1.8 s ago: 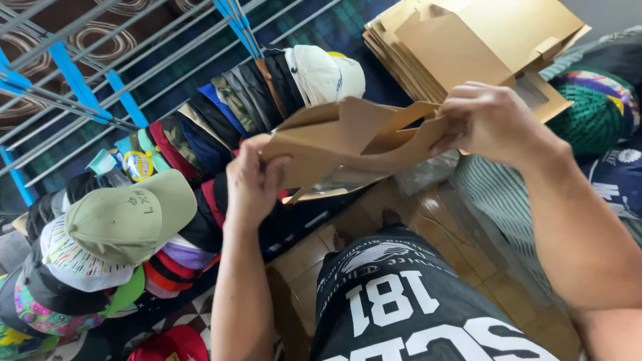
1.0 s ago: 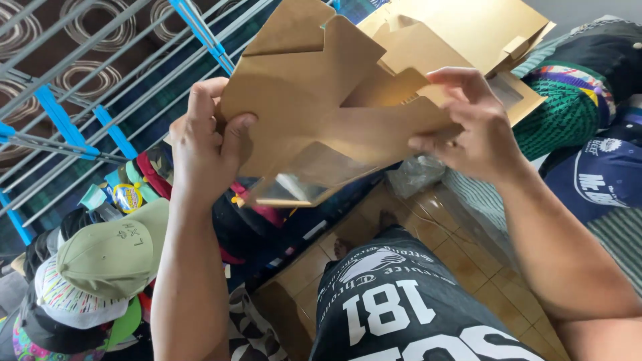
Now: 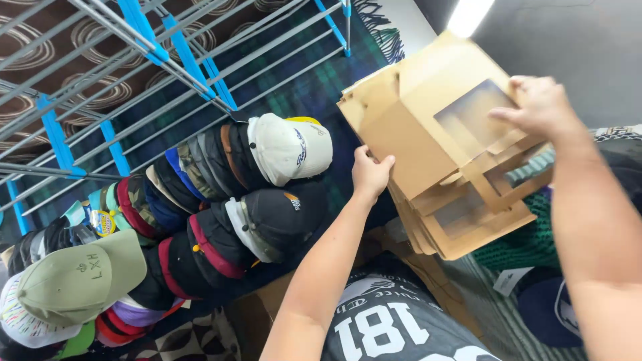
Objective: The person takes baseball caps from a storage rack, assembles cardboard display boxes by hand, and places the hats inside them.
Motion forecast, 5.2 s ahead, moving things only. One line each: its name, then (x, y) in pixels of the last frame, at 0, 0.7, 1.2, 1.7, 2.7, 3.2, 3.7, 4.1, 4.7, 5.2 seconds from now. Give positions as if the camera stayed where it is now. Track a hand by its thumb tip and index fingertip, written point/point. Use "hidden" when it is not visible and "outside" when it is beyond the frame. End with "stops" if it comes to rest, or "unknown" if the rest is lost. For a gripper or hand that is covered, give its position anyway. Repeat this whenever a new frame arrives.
flat brown cardboard window box: (446, 125) (441, 132) (443, 135) (441, 136) (451, 174) (245, 255) (258, 272) (340, 313) (389, 352) (376, 330)
stack of flat cardboard boxes: (451, 196) (449, 123) (447, 120) (444, 128) (423, 211) outside outside outside outside (372, 344)
left hand: (390, 158)/(372, 149) (399, 156)/(382, 160) (396, 152)/(380, 165) (395, 165)/(393, 163) (351, 187)/(355, 187) (220, 221)/(246, 204) (199, 257)/(210, 219) (278, 298)/(286, 257) (354, 330)/(352, 310) (335, 310)/(331, 298)
right hand: (490, 113)/(514, 87) (479, 110)/(487, 103) (486, 109)/(485, 117) (502, 100)/(488, 130) (601, 148)/(548, 160) (416, 277)/(363, 247) (388, 339)/(374, 285) outside/(444, 335) (443, 354)/(436, 350) (416, 328)/(415, 329)

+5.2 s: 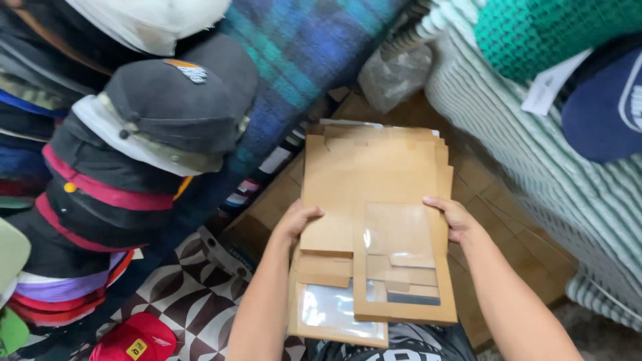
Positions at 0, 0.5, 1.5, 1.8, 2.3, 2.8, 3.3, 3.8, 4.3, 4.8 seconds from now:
flat brown cardboard window box: (376, 216) (381, 215) (343, 242) (326, 264) outside outside outside outside outside outside
stack of flat cardboard boxes: (371, 233) (377, 223) (352, 249) (333, 270) outside outside outside outside outside outside
left hand: (324, 209)/(318, 198) (317, 221)/(320, 208) (312, 290)/(314, 279) (306, 320)/(301, 303) outside outside outside outside outside outside
right hand: (420, 200)/(420, 201) (424, 186)/(422, 187) (349, 180)/(356, 180) (322, 204)/(328, 203) outside/(220, 359) outside outside outside outside outside

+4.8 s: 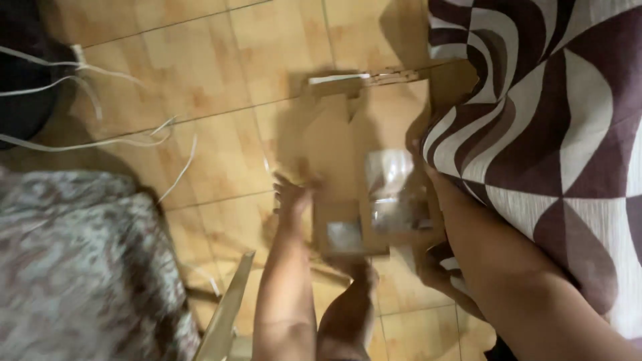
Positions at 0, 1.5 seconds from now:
flat brown cardboard window box: (366, 165) (431, 289)
stack of flat cardboard boxes: (363, 168) (428, 292)
left hand: (325, 184)/(280, 169) outside
right hand: (441, 153)/(418, 155) outside

